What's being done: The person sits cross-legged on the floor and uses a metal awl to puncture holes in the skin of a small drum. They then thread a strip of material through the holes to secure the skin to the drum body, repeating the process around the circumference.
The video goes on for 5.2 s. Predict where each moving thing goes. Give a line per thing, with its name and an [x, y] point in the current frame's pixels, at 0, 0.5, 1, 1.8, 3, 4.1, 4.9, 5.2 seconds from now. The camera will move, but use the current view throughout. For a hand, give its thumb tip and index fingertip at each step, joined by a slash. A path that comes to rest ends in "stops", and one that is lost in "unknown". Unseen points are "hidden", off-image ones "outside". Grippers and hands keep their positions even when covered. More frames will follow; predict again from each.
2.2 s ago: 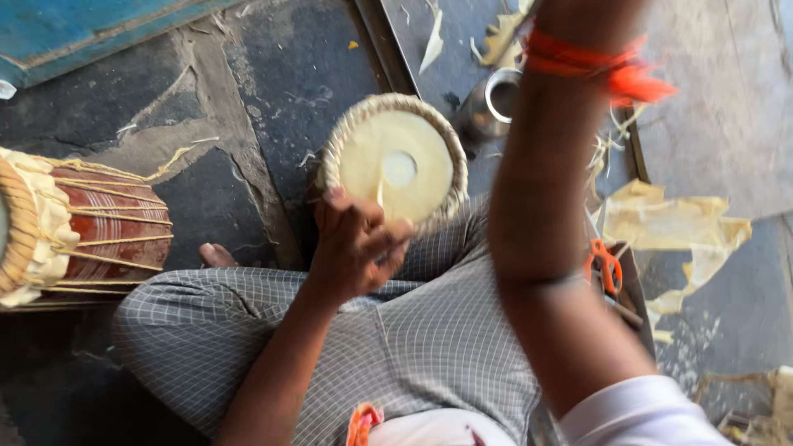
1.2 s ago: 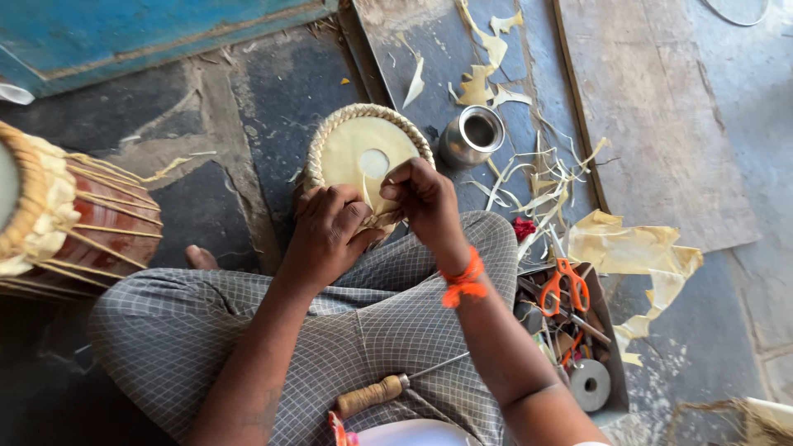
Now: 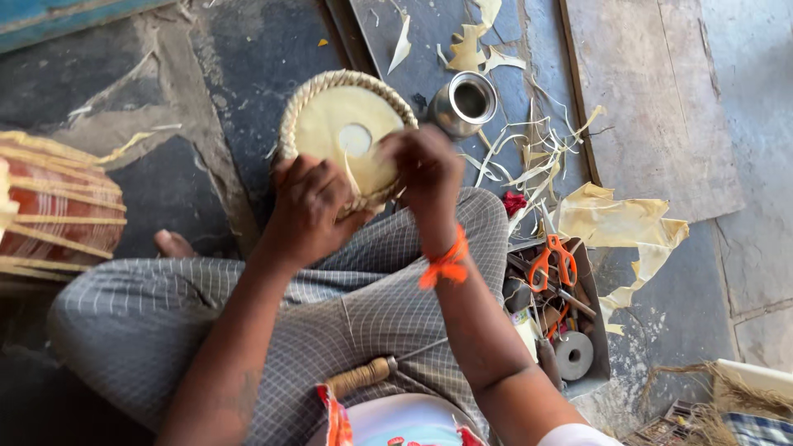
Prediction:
small drum with cream skin and braided rim: [347, 141] [355, 157] [357, 153] [344, 147] [344, 163] [338, 160] [343, 149] [349, 147]
metal awl with wooden handle: [387, 365] [413, 359] [551, 212] [496, 119] [387, 124] [536, 287] [564, 290] [563, 262]
left hand: [371, 216]/[343, 198] [366, 184]/[348, 163] [380, 185]/[360, 154] [369, 167]/[350, 137] [363, 169]/[343, 131] [360, 167]/[316, 105] [354, 162]/[333, 117] [358, 161]/[342, 112]
right hand: [395, 148]/[392, 143] [359, 419]/[332, 395] [615, 136]/[597, 119] outside/[480, 8] outside [587, 346]/[541, 281] [627, 320]/[574, 279] [618, 262]/[569, 235]

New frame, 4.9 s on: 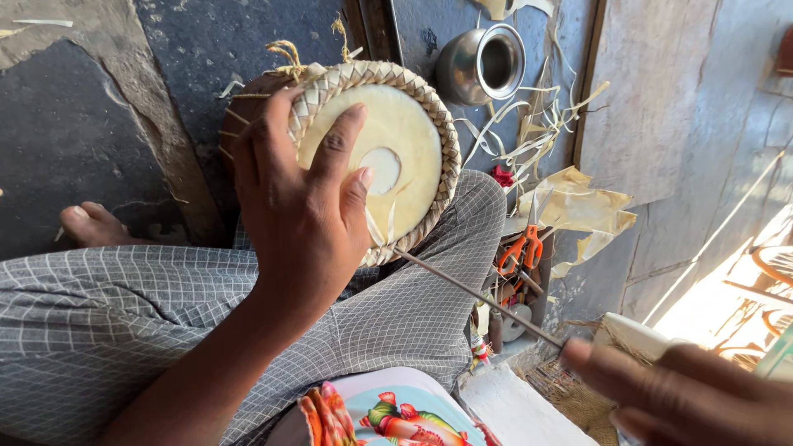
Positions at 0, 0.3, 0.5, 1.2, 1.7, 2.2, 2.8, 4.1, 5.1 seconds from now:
small drum with cream skin and braided rim: [359, 161] [369, 162] [377, 164] [391, 161] [388, 165] [375, 165] [403, 220] [392, 201] [387, 184]
metal awl with wooden handle: [565, 347] [576, 321] [567, 312] [448, 360] [457, 342] [427, 349] [455, 399] [455, 399] [432, 367]
thin cream hide strip: [375, 228] [375, 228] [375, 228] [375, 228] [375, 228] [375, 228] [384, 272] [382, 268] [359, 246]
left hand: [368, 176]/[356, 115] [375, 176]/[371, 110] [381, 176]/[384, 111] [385, 161]/[383, 99] [381, 159]/[375, 99] [362, 142]/[347, 104] [384, 255]/[414, 230] [405, 266]/[399, 250] [363, 244]/[350, 238]
right hand: [633, 414]/[593, 362] [646, 360]/[601, 312] [640, 353]/[601, 298] [476, 393]/[463, 347] [457, 371]/[463, 337] [440, 370]/[415, 319] [444, 338]/[438, 305] [410, 268]/[417, 255] [402, 388]/[398, 325]

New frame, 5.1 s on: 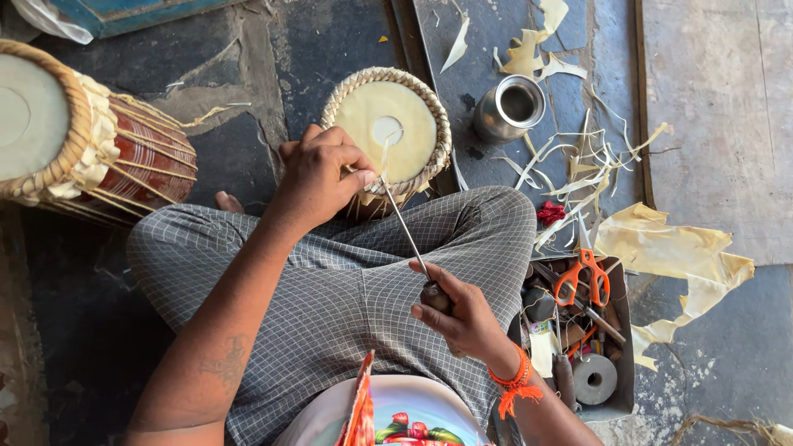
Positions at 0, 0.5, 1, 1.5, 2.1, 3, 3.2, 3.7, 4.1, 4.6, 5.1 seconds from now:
metal awl with wooden handle: [430, 282] [432, 283] [432, 282] [431, 280] [438, 281] [438, 281] [438, 281] [435, 275] [464, 294] [428, 325] [428, 325]
thin cream hide strip: [369, 177] [383, 168] [381, 166] [382, 165] [380, 164] [382, 165] [383, 162] [385, 165] [389, 175] [382, 173] [405, 194]
left hand: [374, 180]/[366, 175] [373, 167]/[365, 173] [370, 168]/[360, 173] [372, 170]/[365, 176] [379, 178]/[369, 177] [380, 180]/[377, 164] [380, 175]/[374, 166] [385, 191]/[386, 171] [387, 205]/[391, 192] [382, 199]/[388, 182] [387, 174]/[386, 155]
right hand: [413, 311]/[413, 263] [414, 311]/[414, 263] [413, 309]/[413, 263] [412, 305]/[414, 259] [416, 207]/[415, 190] [396, 171]/[393, 160] [398, 173]/[393, 162] [411, 290]/[422, 229] [447, 325]/[446, 287] [425, 289]/[424, 273] [429, 213]/[423, 231]

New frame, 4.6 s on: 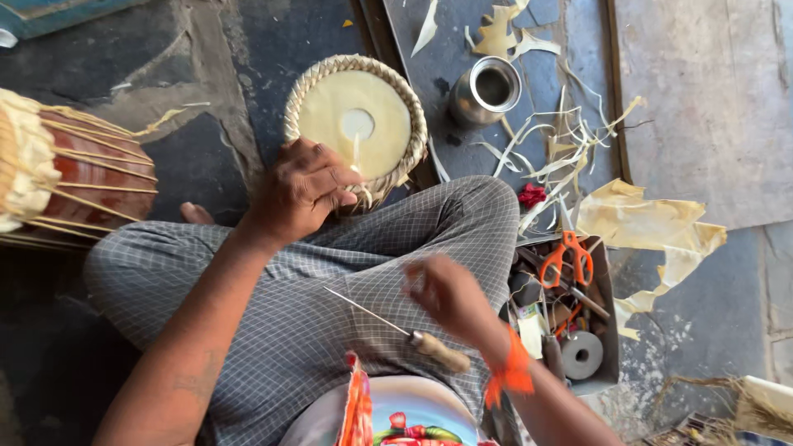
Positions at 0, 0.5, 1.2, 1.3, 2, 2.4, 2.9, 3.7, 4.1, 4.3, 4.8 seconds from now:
small drum with cream skin and braided rim: [354, 129] [360, 131] [355, 122] [356, 124] [343, 114] [353, 111] [351, 111] [351, 112] [353, 117] stops
metal awl with wooden handle: [415, 337] [415, 337] [415, 337] [415, 337] [419, 325] [573, 186] [490, 117] [521, 176] [519, 204] [534, 220] [502, 192]
thin cream hide strip: [356, 173] [382, 196] [383, 181] [378, 174] [379, 192] [388, 183] [388, 181] [385, 179] [386, 183] stops
left hand: [357, 200]/[362, 182] [360, 174]/[358, 153] [379, 148]/[364, 141] [377, 149]/[363, 143] [368, 147]/[357, 130] [381, 189]/[368, 165] [380, 190]/[368, 168] [379, 188]/[369, 168] [378, 184]/[371, 176] stops
right hand: [408, 288]/[405, 271] [408, 212]/[403, 231] [379, 184]/[373, 188] [380, 183]/[376, 189] [456, 358]/[446, 327] [703, 195]/[644, 181] [712, 73]/[604, 69] [591, 220]/[542, 170] [575, 257]/[528, 201] [599, 277]/[556, 224] [548, 234]/[511, 189]

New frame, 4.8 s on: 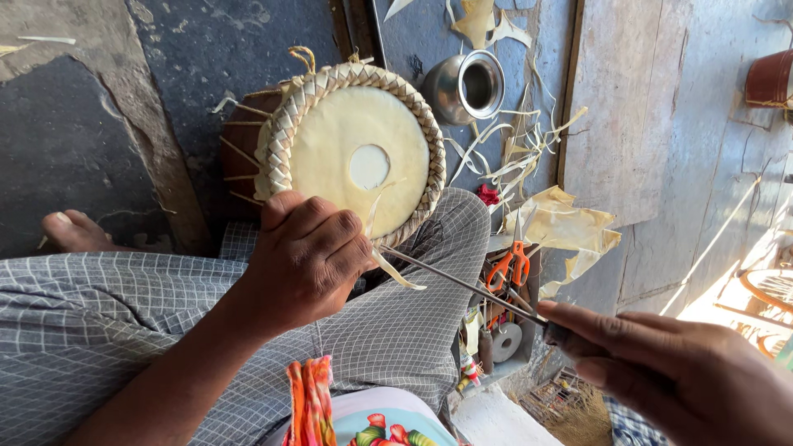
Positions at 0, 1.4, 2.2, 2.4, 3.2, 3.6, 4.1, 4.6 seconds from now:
small drum with cream skin and braided rim: [344, 156] [357, 152] [373, 172] [364, 185] [357, 209] [371, 192] [368, 183] [370, 184]
metal awl with wooden handle: [548, 326] [473, 333] [388, 328] [389, 327] [408, 341] [412, 325] [400, 325] [399, 329]
thin cream hide strip: [394, 273] [403, 270] [409, 278] [399, 280] [400, 271] [387, 264] stops
left hand: [374, 261]/[365, 249] [378, 255]/[365, 251] [376, 252]/[370, 235] [382, 225]/[378, 210] [393, 259]/[377, 243] [369, 242]/[360, 229] [355, 226]/[348, 227] [368, 228]/[355, 233]
right hand: [581, 369]/[541, 300] [489, 375]/[481, 332] [401, 339]/[377, 308] [402, 337]/[376, 309] [396, 250]/[396, 241] [394, 347]/[395, 295] [378, 344]/[372, 305] [373, 340]/[368, 305]

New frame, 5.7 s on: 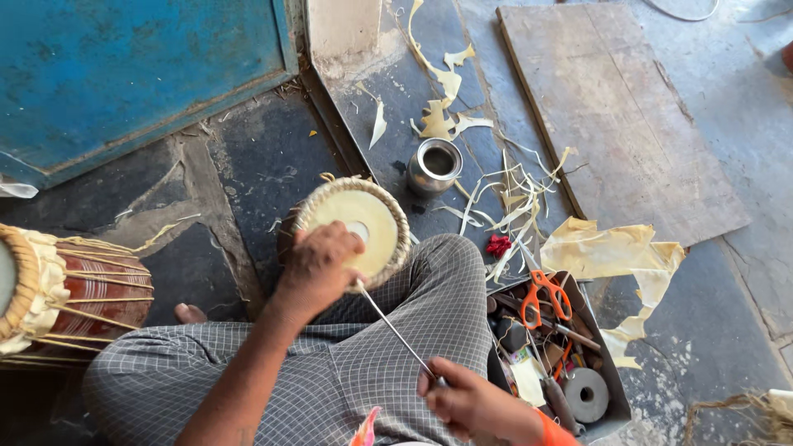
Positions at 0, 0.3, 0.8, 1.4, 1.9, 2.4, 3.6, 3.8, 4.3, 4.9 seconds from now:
small drum with cream skin and braided rim: [349, 233] [323, 216] [319, 203] [327, 214] [327, 219] [333, 214] [296, 246] [290, 243] [288, 220] [279, 221]
metal awl with wooden handle: [436, 379] [414, 409] [409, 390] [409, 390] [409, 390] [409, 390] [409, 390] [408, 364] [406, 288] [368, 275]
thin cream hide strip: [354, 282] [329, 244] [339, 246] [344, 271] [326, 265] [339, 263] [262, 196] [268, 193] [283, 168] [283, 168]
left hand: [359, 274]/[357, 248] [329, 242]/[328, 227] [337, 241]/[329, 241] [329, 260]/[326, 259] [315, 241]/[323, 236] [327, 240]/[326, 238] [274, 200]/[263, 214] [283, 198]/[269, 210] [301, 204]/[284, 187] [310, 212]/[282, 185]
right hand: [439, 406]/[435, 393] [423, 433]/[421, 410] [347, 255]/[346, 269] [367, 277]/[359, 272] [350, 268]/[340, 272] [370, 259]/[364, 266] [380, 312]/[378, 306] [431, 403]/[426, 395] [419, 320]/[414, 280] [380, 303]/[373, 263]

